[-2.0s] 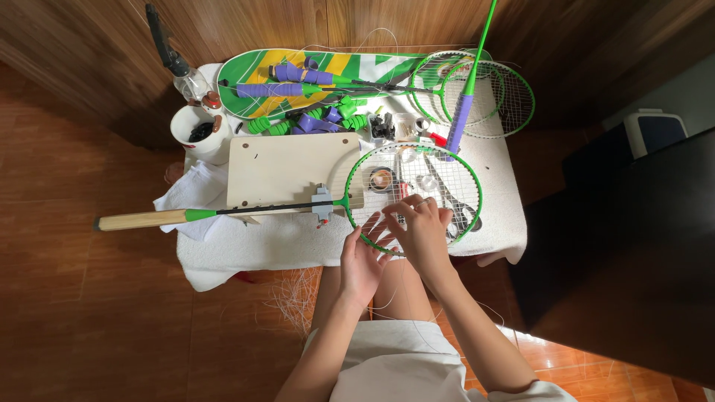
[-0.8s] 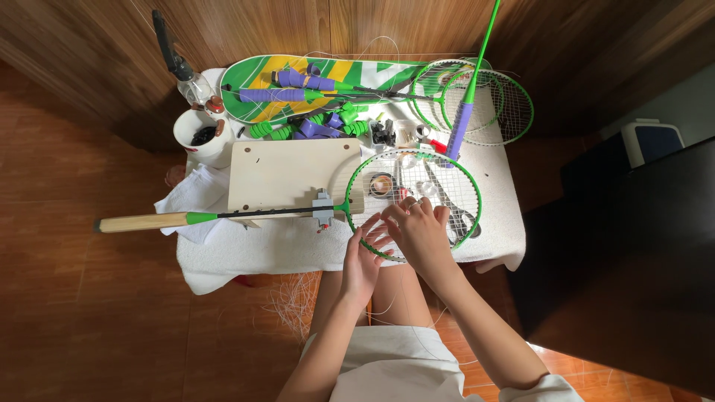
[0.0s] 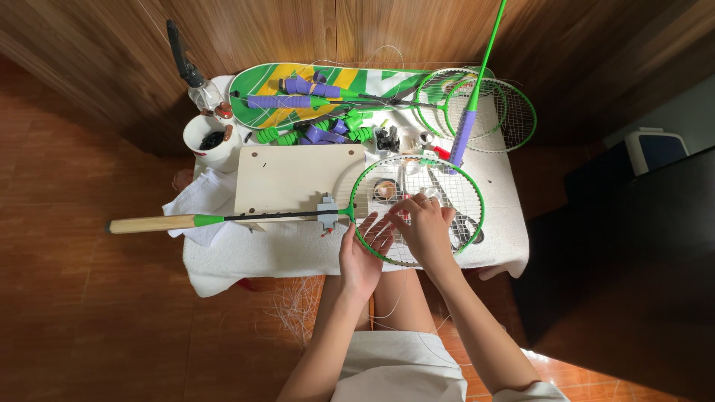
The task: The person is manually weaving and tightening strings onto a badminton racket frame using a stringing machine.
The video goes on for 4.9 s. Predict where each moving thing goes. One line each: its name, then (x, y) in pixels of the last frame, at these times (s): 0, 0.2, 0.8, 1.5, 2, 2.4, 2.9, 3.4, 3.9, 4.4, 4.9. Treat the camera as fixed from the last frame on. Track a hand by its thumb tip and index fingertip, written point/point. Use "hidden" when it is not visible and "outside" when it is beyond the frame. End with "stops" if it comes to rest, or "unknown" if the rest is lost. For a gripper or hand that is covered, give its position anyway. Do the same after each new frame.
white racket string: (389, 219) (388, 217) (385, 216) (386, 194) (382, 206) (382, 204) (372, 196) (383, 192) (378, 192) (382, 191) (386, 185)
left hand: (352, 223)/(375, 215) (351, 224)/(375, 215) (350, 225)/(377, 214) (341, 217)/(379, 208) (339, 216)/(374, 203) (339, 214)/(374, 202) (336, 206)/(378, 198) (338, 200)/(376, 192) stops
right hand: (389, 217)/(395, 212) (387, 220)/(391, 213) (392, 224)/(390, 212) (388, 196)/(387, 192) (382, 210)/(384, 203) (390, 210)/(384, 197) (377, 197)/(374, 191) (382, 191)/(391, 183) (378, 193)/(382, 188) (387, 195)/(391, 191) (389, 188)/(390, 179)

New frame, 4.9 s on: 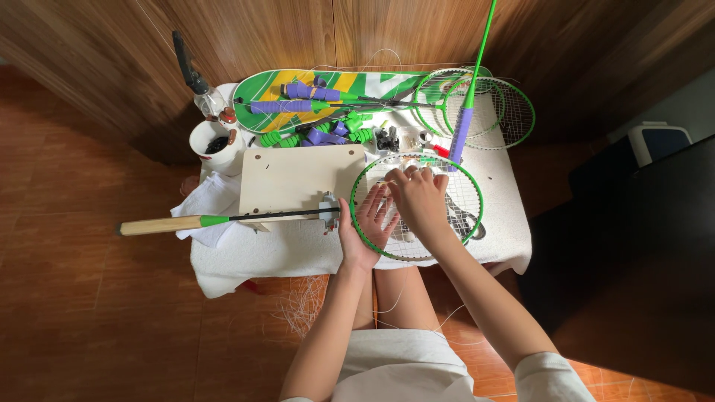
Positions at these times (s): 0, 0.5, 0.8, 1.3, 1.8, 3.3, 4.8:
white racket string: (388, 183) (375, 185) (386, 176) (389, 182) (385, 179) (376, 177) (397, 153)
right hand: (391, 186)/(392, 178) (380, 185)/(377, 179) (386, 176)/(387, 175) (387, 183)/(394, 179) (391, 185)/(390, 183) (373, 181)/(383, 176) (398, 154)/(399, 150)

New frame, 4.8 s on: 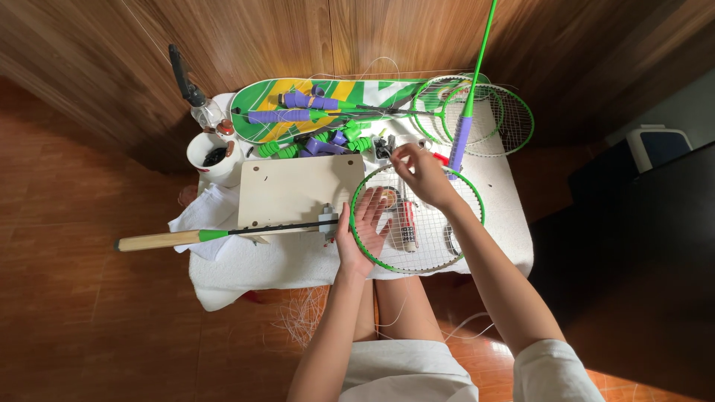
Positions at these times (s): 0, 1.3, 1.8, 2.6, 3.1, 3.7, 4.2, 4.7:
white racket string: (393, 162) (396, 193) (388, 191) (385, 178) (378, 179) (397, 155) (383, 171) (395, 176)
left hand: (344, 202)/(371, 189) (335, 213)/(348, 223) (362, 165)/(372, 171) (366, 179)/(366, 164) (366, 179)/(362, 158) (365, 173)/(370, 161) (365, 175)/(374, 161) (367, 176)/(377, 161)
right hand: (395, 163)/(395, 159) (395, 196)/(398, 193) (390, 193)/(395, 191) (386, 177)/(389, 177) (379, 181)/(387, 178) (398, 155)/(397, 155) (387, 168)/(385, 168) (396, 180)/(399, 175)

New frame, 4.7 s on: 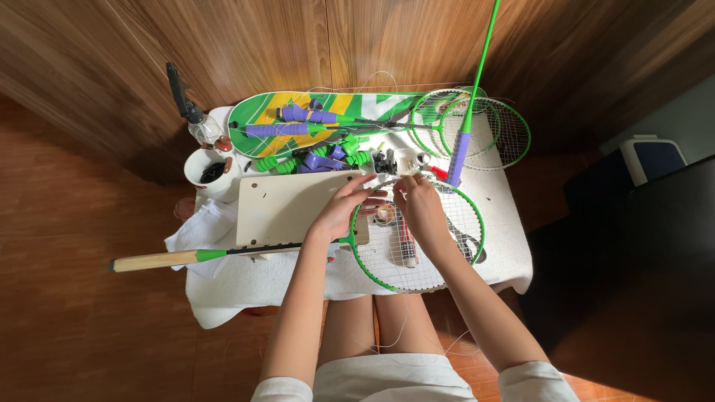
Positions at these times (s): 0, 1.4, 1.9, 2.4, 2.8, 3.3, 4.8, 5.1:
left hand: (367, 190)/(377, 175) (366, 189)/(371, 188) (367, 192)/(374, 181) (373, 186)/(372, 178) (374, 182)/(388, 193) (373, 184)/(388, 193) (374, 184)/(384, 189) (375, 182)/(386, 188)

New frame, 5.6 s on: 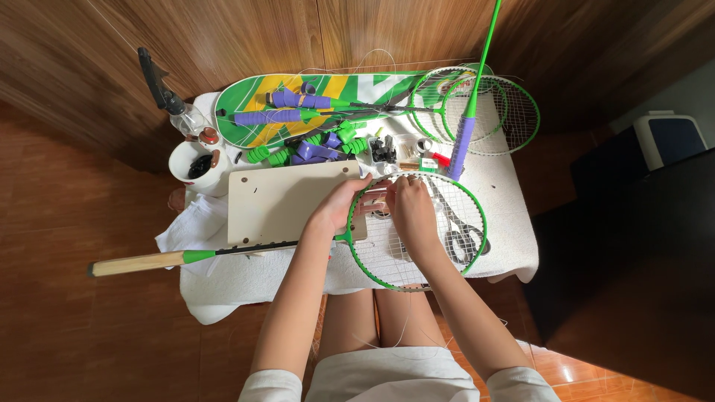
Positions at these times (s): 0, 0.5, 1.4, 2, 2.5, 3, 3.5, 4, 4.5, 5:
left hand: (370, 176)/(385, 180) (370, 174)/(384, 178) (369, 180)/(374, 172) (368, 183)/(372, 170) (368, 181)/(371, 171) (368, 184)/(372, 170) (381, 180)/(386, 188) (380, 181)/(387, 186) stops

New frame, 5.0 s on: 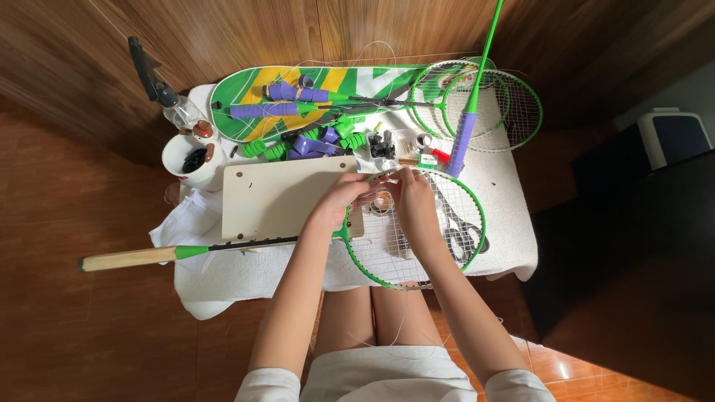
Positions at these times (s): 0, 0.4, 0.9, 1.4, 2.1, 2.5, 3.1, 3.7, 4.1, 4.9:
white racket string: (388, 175) (388, 168) (485, 181) (405, 186) (384, 184) (405, 162) (391, 185) (397, 181) (393, 182) (389, 189)
left hand: (375, 182)/(384, 179) (372, 173)/(385, 178) (367, 164)/(380, 169) (363, 166)/(384, 169) (361, 159)/(377, 159) (363, 161)/(379, 174) (365, 162)/(380, 173) (359, 156)/(380, 161) (355, 155)/(380, 163) (356, 159)/(378, 168)
right hand: (390, 183)/(398, 179) (389, 176)/(392, 167) (496, 169)/(483, 172) (415, 177)/(402, 176) (390, 172)/(381, 169) (413, 155)/(405, 158) (404, 174)/(396, 174) (405, 172)/(395, 173) (404, 171)/(394, 177) (398, 187)/(389, 185)

